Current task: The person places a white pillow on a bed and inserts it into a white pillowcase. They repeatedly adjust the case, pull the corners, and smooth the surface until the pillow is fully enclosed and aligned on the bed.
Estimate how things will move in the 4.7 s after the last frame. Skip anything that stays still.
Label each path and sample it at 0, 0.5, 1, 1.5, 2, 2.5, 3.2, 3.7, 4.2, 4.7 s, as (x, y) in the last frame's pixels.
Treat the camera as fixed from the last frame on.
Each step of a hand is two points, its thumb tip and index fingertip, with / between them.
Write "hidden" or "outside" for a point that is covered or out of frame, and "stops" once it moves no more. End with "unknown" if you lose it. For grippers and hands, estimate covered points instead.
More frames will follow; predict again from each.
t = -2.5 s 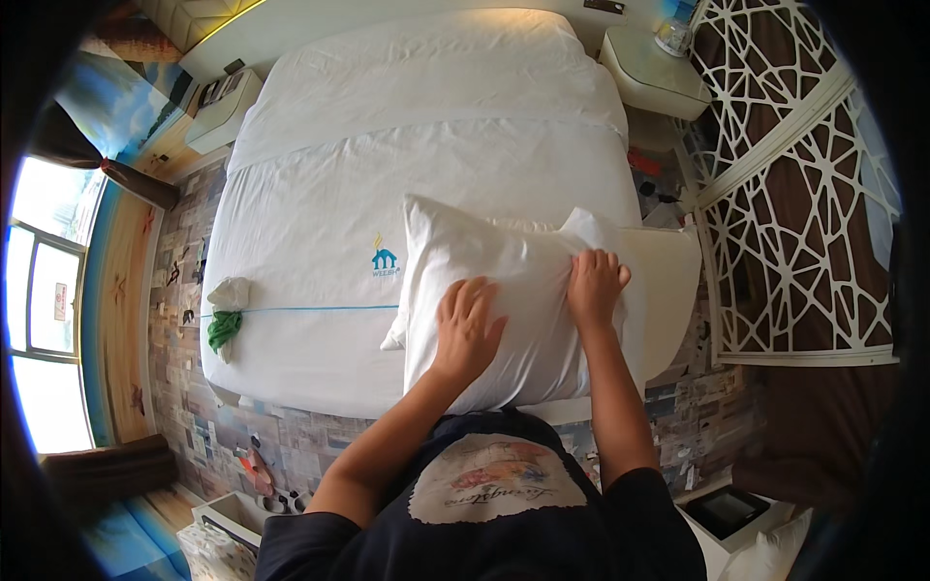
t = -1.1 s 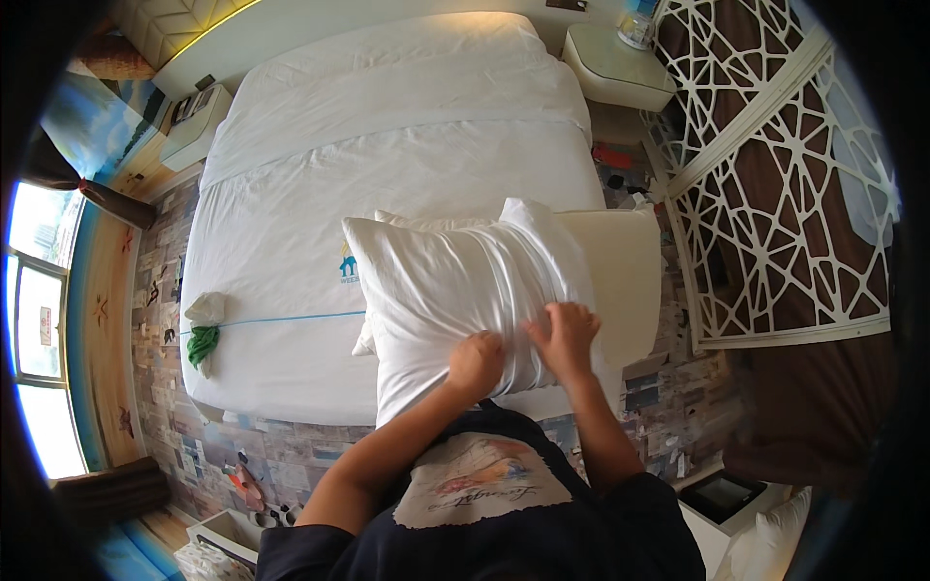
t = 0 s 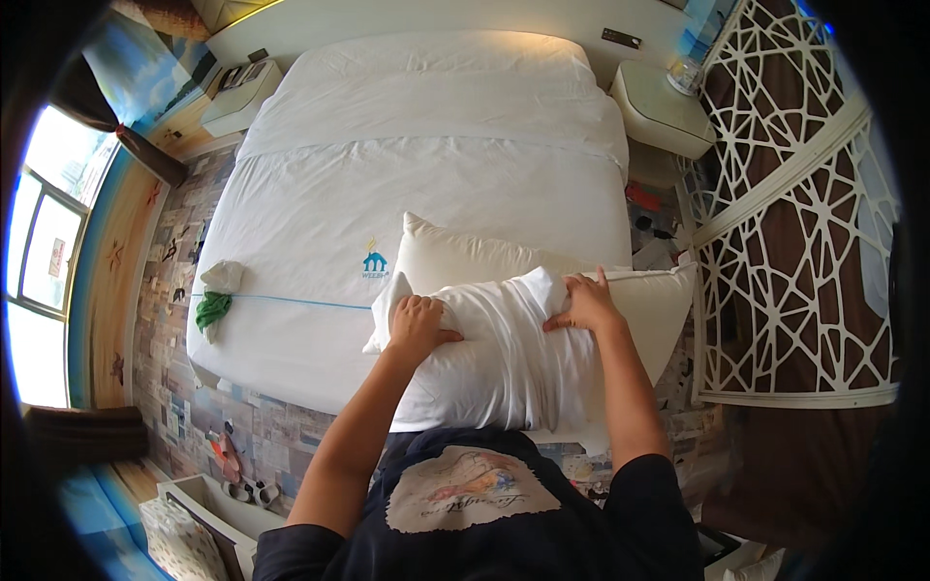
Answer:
white pillowcase: (487, 349) (474, 321) (429, 296) (428, 296) (441, 310) (443, 320) (443, 325) (457, 322) (455, 342) (459, 340)
cream-white pillow: (639, 327) (671, 303) (573, 294) (574, 301) (590, 309) (587, 312) (592, 316) (610, 320) (602, 320) (610, 315)
left hand: (459, 337)/(438, 313) (435, 317)/(410, 298) (417, 368)/(410, 352) (430, 324)/(416, 326) (517, 355)/(508, 358) (465, 301)/(436, 298) (490, 325)/(490, 328) (487, 330)/(477, 324) (475, 303)/(449, 279) (382, 279)/(337, 278)
right hand: (546, 330)/(567, 279) (578, 308)/(604, 282) (540, 359)/(542, 353) (469, 333)/(487, 325) (517, 341)/(532, 325) (506, 348)/(514, 327) (519, 339)/(528, 318) (560, 297)/(566, 281) (508, 298)/(515, 282) (554, 292)/(559, 294)

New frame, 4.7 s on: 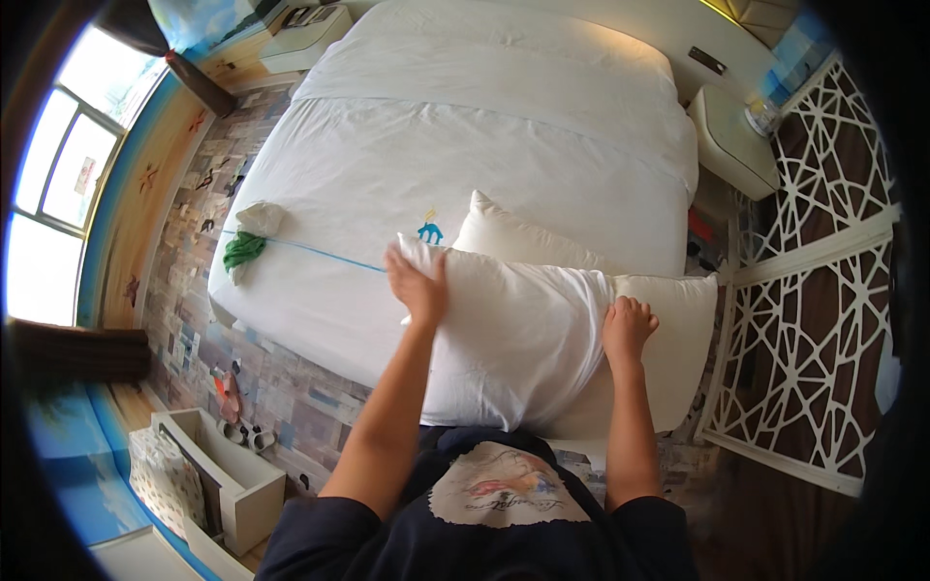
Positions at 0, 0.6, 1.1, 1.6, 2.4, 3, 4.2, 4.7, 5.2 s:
white pillowcase: (509, 337) (508, 340) (513, 332) (513, 308) (532, 316) (529, 294) (564, 279) (570, 290) (551, 308)
cream-white pillow: (661, 346) (660, 346) (662, 361) (661, 356) (666, 348) (679, 337) (697, 345) (706, 348) (689, 340)
left hand: (439, 257)/(391, 247) (439, 244)/(419, 252) (506, 295)/(479, 249) (551, 317)/(550, 274) (552, 292)/(549, 264) (480, 340)/(472, 332) (500, 275)/(498, 284) (569, 333)/(565, 293) (582, 342)/(578, 303)
right hand: (611, 309)/(615, 312) (496, 280)/(495, 255) (604, 313)/(625, 295) (624, 305)/(640, 293) (629, 376)/(633, 384) (637, 317)/(645, 321) (597, 348)/(614, 328) (630, 356)/(639, 362) (628, 339)/(650, 339)

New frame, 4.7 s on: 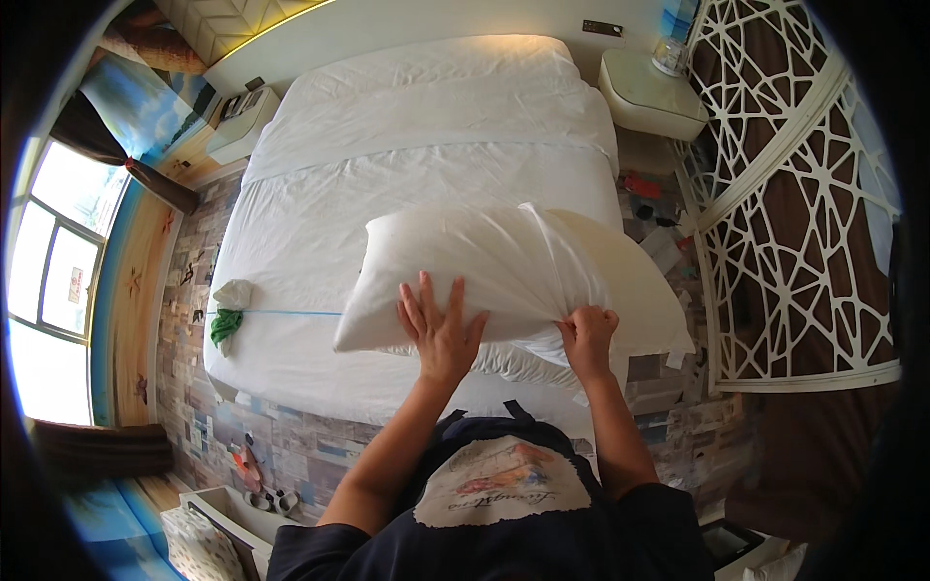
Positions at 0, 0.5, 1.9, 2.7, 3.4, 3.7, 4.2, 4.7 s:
white pillowcase: (468, 276) (463, 299) (471, 339) (442, 335) (404, 297) (407, 294) (432, 302) (434, 309)
cream-white pillow: (632, 288) (619, 287) (612, 296) (642, 289) (576, 291) (581, 288) (607, 304) (614, 300)
left hand: (480, 315)/(454, 278) (507, 322)/(491, 288) (514, 274)/(475, 247) (485, 298)/(457, 303) (468, 349)/(456, 330) (490, 317)/(477, 313) (556, 336)/(538, 337) (497, 320)/(491, 318)
right hand: (559, 322)/(568, 325) (550, 306)/(573, 300) (572, 339)/(580, 344) (551, 297)/(575, 279) (526, 355)/(516, 335) (526, 353)/(520, 340) (533, 351)/(543, 339) (553, 324)/(564, 295)

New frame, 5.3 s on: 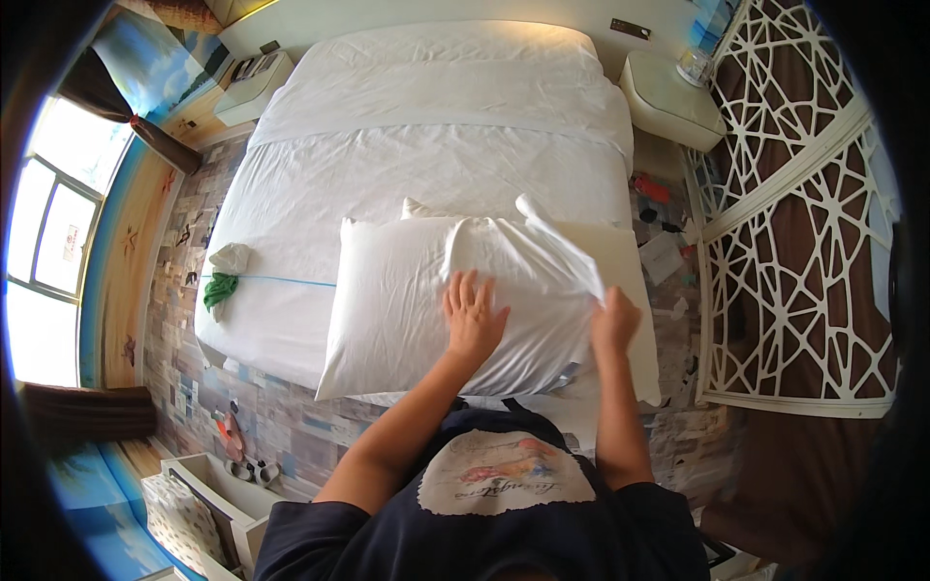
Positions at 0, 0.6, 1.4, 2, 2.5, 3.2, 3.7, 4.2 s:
white pillowcase: (453, 302) (453, 306) (455, 320) (483, 323) (483, 314) (479, 297) (479, 291) (488, 279)
cream-white pillow: (622, 288) (613, 309) (621, 312) (642, 310) (645, 317) (630, 317) (640, 325) (640, 320)
left hand: (504, 307)/(491, 283) (500, 322)/(491, 304) (505, 329)/(484, 290) (528, 290)/(511, 257) (544, 354)/(545, 309) (540, 296)/(533, 262) (506, 362)/(525, 324) (499, 326)/(514, 308)
right hand: (594, 302)/(602, 303) (525, 276)/(538, 267) (557, 263)/(570, 267) (590, 283)/(609, 279) (616, 277)/(618, 281) (587, 331)/(589, 332) (598, 280)/(604, 283) (555, 340)/(570, 345)

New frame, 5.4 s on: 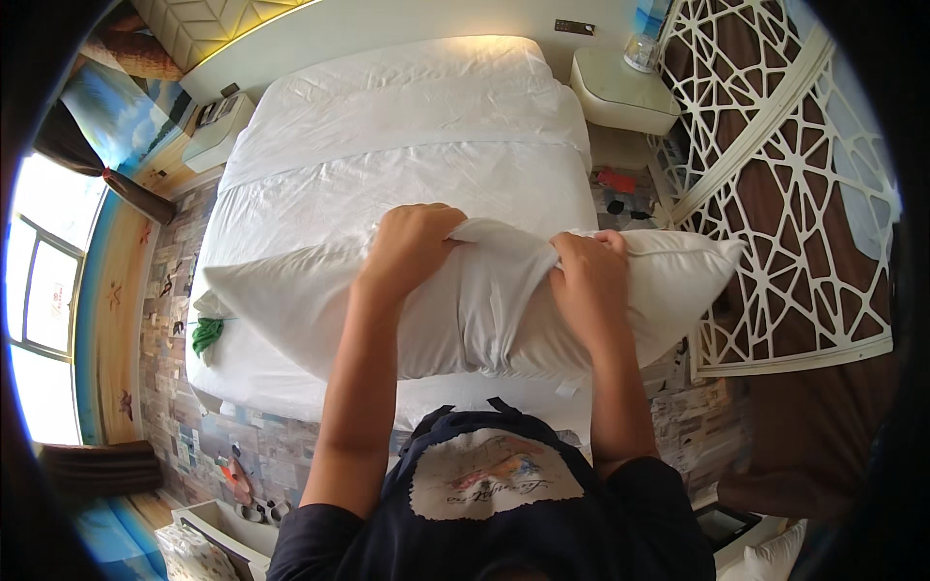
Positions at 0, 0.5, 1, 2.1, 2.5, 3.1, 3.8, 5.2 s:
white pillowcase: (407, 302) (423, 289) (444, 286) (456, 291) (460, 279) (464, 304) (468, 332) (463, 341)
cream-white pillow: (639, 290) (602, 284) (595, 278) (601, 279) (601, 266) (610, 284) (636, 293) (648, 326)
left hand: (448, 237)/(459, 222) (524, 324)/(509, 323) (551, 312)/(540, 323) (512, 348)/(515, 308) (524, 342)/(521, 300) (549, 264)/(508, 235) (539, 310)/(509, 298) (496, 331)/(485, 316)
right hand: (559, 262)/(556, 256) (546, 240)/(545, 242) (597, 266)/(599, 269) (574, 377)/(583, 378) (576, 293)/(580, 304) (583, 376)/(590, 379) (592, 307)/(603, 312) (582, 329)/(590, 311)

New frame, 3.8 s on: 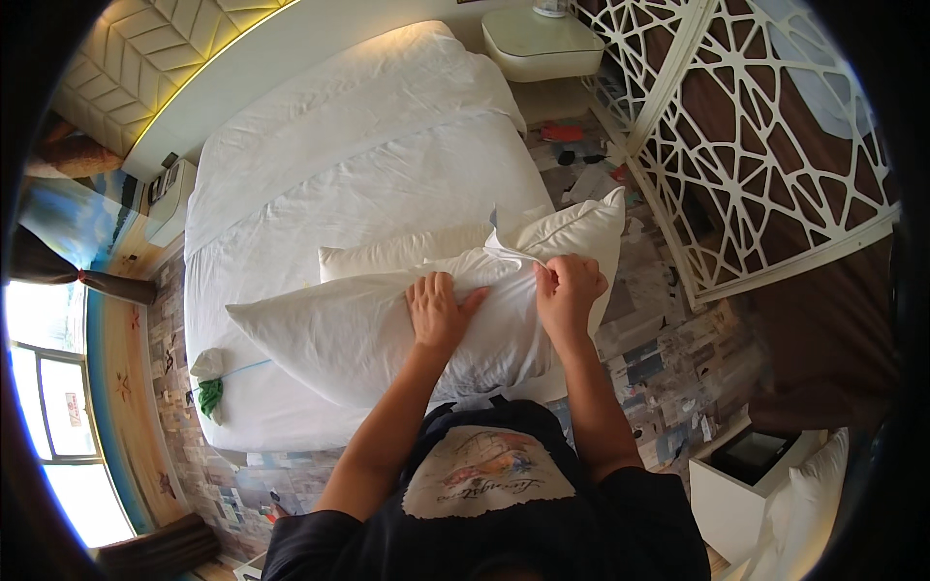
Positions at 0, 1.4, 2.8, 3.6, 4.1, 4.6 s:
white pillowcase: (414, 331) (416, 341) (389, 314) (407, 316) (420, 313) (428, 309)
cream-white pillow: (578, 244) (600, 275) (536, 264) (543, 233) (549, 232) (555, 255)
left hand: (482, 290)/(449, 286) (446, 322)/(428, 311) (512, 287)/(507, 292) (540, 329)/(529, 324) (491, 284)/(462, 254) (499, 299)/(479, 268)
right hand: (533, 272)/(546, 275) (534, 297)/(534, 277) (502, 369)/(500, 366) (503, 221)/(515, 222) (518, 249)/(538, 249) (551, 278)/(556, 287)

